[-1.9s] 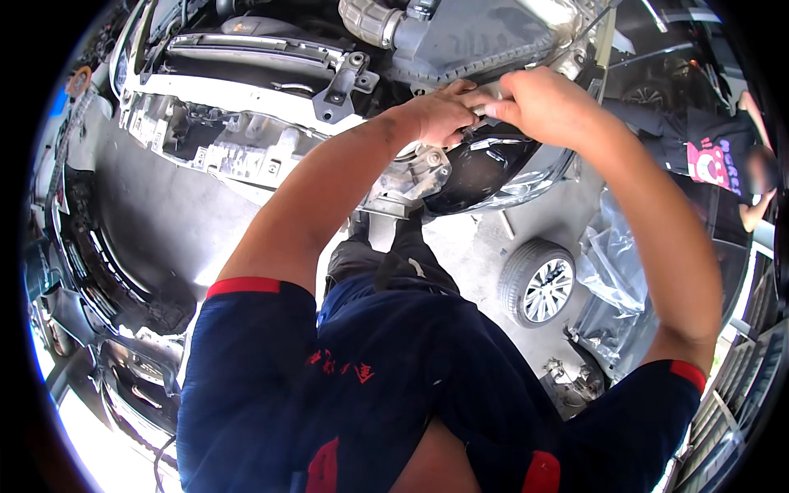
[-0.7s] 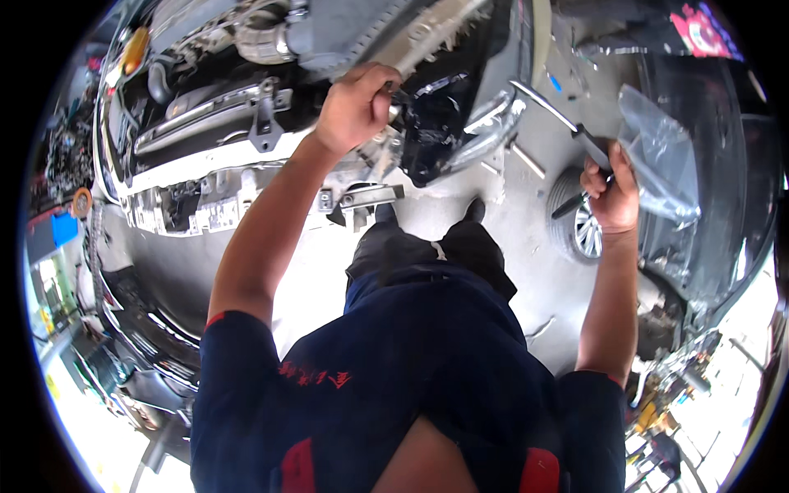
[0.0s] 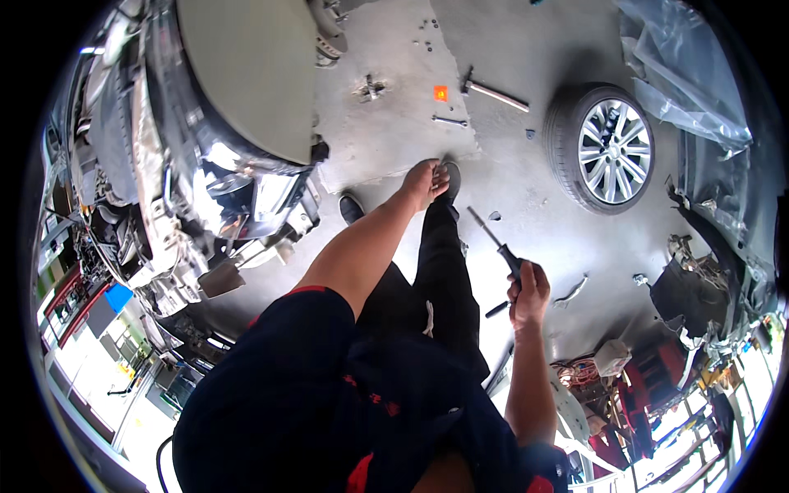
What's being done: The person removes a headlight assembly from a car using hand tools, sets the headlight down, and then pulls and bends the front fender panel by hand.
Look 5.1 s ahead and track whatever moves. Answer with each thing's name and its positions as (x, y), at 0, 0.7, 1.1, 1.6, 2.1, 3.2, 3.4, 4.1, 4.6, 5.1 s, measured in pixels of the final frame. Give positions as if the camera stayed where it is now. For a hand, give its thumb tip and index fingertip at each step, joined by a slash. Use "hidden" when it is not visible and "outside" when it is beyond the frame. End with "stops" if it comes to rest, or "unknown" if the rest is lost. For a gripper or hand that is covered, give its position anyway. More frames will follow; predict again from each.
ratchet wrench with black-handled socket extension: (509, 259) (505, 256) (425, 275) (309, 310) (263, 263) (283, 263) (275, 252) (260, 245) (262, 244) (269, 236)
left hand: (438, 161)/(442, 163) (470, 186)/(472, 192) (389, 259)/(379, 267) (195, 248)/(189, 234) (179, 195)/(173, 181) (186, 198)/(179, 186) (183, 199)/(176, 187) (179, 198)/(169, 186) (179, 193)/(168, 178) (179, 194)/(168, 180)
right hand: (526, 262)/(519, 263) (522, 256)/(516, 259) (440, 277)/(429, 272) (317, 322)/(312, 309) (266, 270)/(262, 268) (294, 269)/(290, 269) (283, 255)/(279, 255) (267, 251)/(266, 248) (267, 249)/(269, 247) (288, 240)/(270, 240)

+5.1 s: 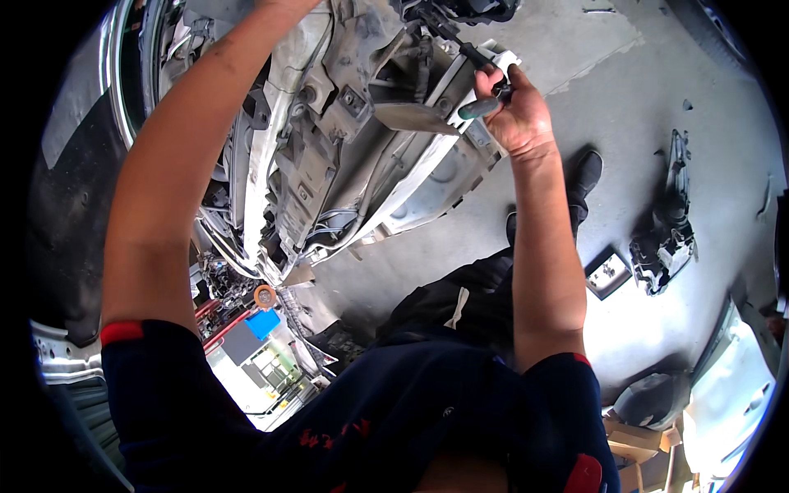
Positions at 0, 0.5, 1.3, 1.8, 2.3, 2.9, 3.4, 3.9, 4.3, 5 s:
right hand: (513, 67)/(486, 67) (489, 63)/(491, 74) (500, 66)/(490, 76) (505, 68)/(493, 74) (503, 74)/(496, 75) (498, 82)/(491, 75) (504, 84)/(506, 82) (500, 80)/(502, 77) (499, 84)/(501, 83) (503, 80)/(495, 67)

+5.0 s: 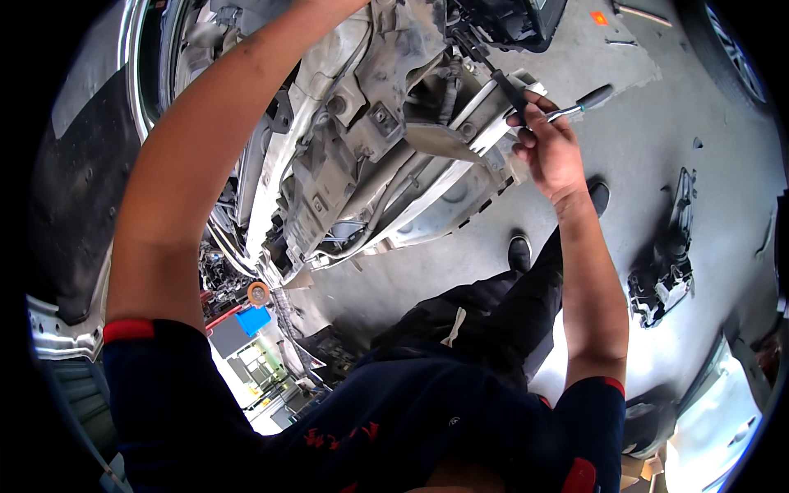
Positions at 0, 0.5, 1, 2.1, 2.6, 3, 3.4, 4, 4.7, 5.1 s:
ratchet wrench with black-handled socket extension: (512, 94) (515, 88) (513, 92) (506, 88) (513, 93) (514, 90) (506, 87) (513, 95) (514, 92) (500, 105)
right hand: (530, 110)/(523, 96) (525, 118)/(517, 108) (535, 100)/(524, 95) (516, 111)/(517, 99) (528, 101)/(519, 95) (533, 99)/(525, 91) (517, 110)/(513, 98) (534, 101)/(521, 96) (525, 112)/(520, 100) (514, 118)/(506, 110)

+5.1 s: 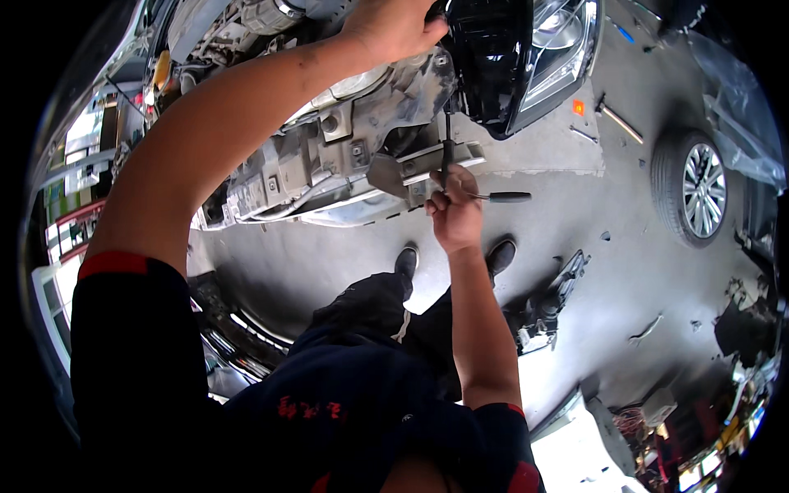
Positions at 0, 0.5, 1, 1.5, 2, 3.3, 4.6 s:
ratchet wrench with black-handled socket extension: (448, 163) (451, 166) (483, 198) (489, 180) (462, 164) (462, 162) (456, 161)
left hand: (440, 18)/outside (446, 23)/outside (449, 96)/(454, 66) (484, 194)/(448, 161) (467, 178)/(445, 152) (451, 172)/(467, 166) (459, 171)/(443, 161)
right hand: (453, 177)/(450, 168) (451, 183)/(450, 177) (441, 195)/(438, 175) (486, 199)/(455, 144) unknown

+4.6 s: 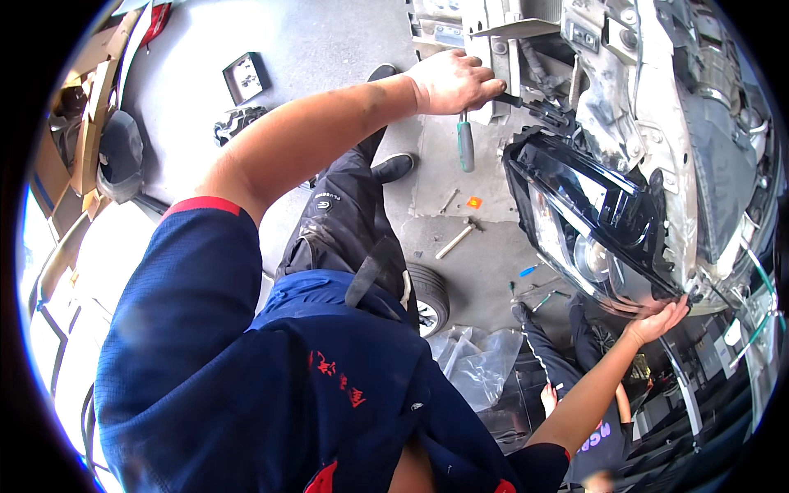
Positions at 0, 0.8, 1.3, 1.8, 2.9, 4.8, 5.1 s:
ratchet wrench with black-handled socket extension: (496, 96) (494, 98) (499, 99) (523, 93) (523, 140) (490, 97) (488, 100)
left hand: (482, 95)/(499, 83) (484, 96)/(486, 89) (491, 90)/(487, 93) (501, 97)/(497, 97) (503, 121)/(500, 119) (486, 89)/(487, 97) (476, 109)/(481, 99)

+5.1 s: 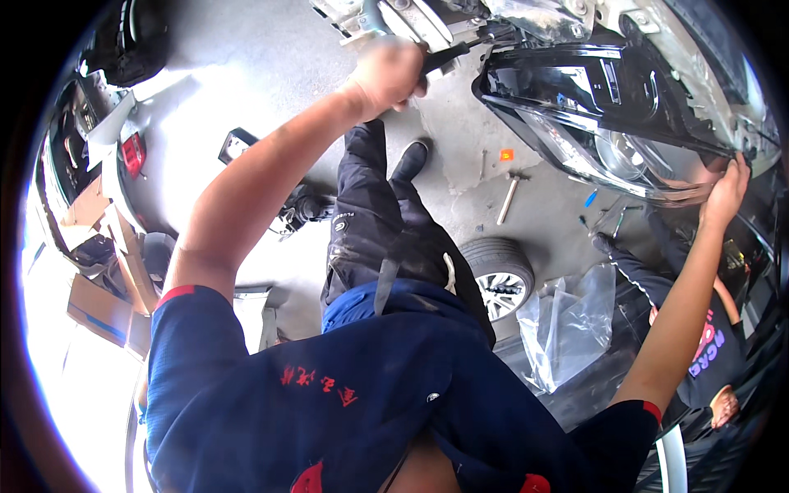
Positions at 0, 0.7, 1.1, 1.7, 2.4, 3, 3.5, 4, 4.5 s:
ratchet wrench with black-handled socket extension: (435, 59) (440, 61) (446, 65) (452, 71) (462, 77) (445, 83) (442, 64) (438, 71) (400, 207)
left hand: (428, 74)/(429, 62) (433, 73)/(434, 49) (437, 74)/(438, 42) (445, 80)/(453, 65) (445, 112)/(471, 70) (489, 21)/(492, 30) (509, 26)/(501, 36) (505, 33)/(501, 39) (445, 104)/(428, 113)
right hand: (733, 159)/(733, 147) (735, 167)/(737, 154) (734, 168)/(735, 154) (736, 170)/(737, 157) (458, 103)/(436, 90) (422, 73)/(425, 87) (427, 72)/(435, 71) (438, 66)/(436, 66) (391, 209)/(393, 201)

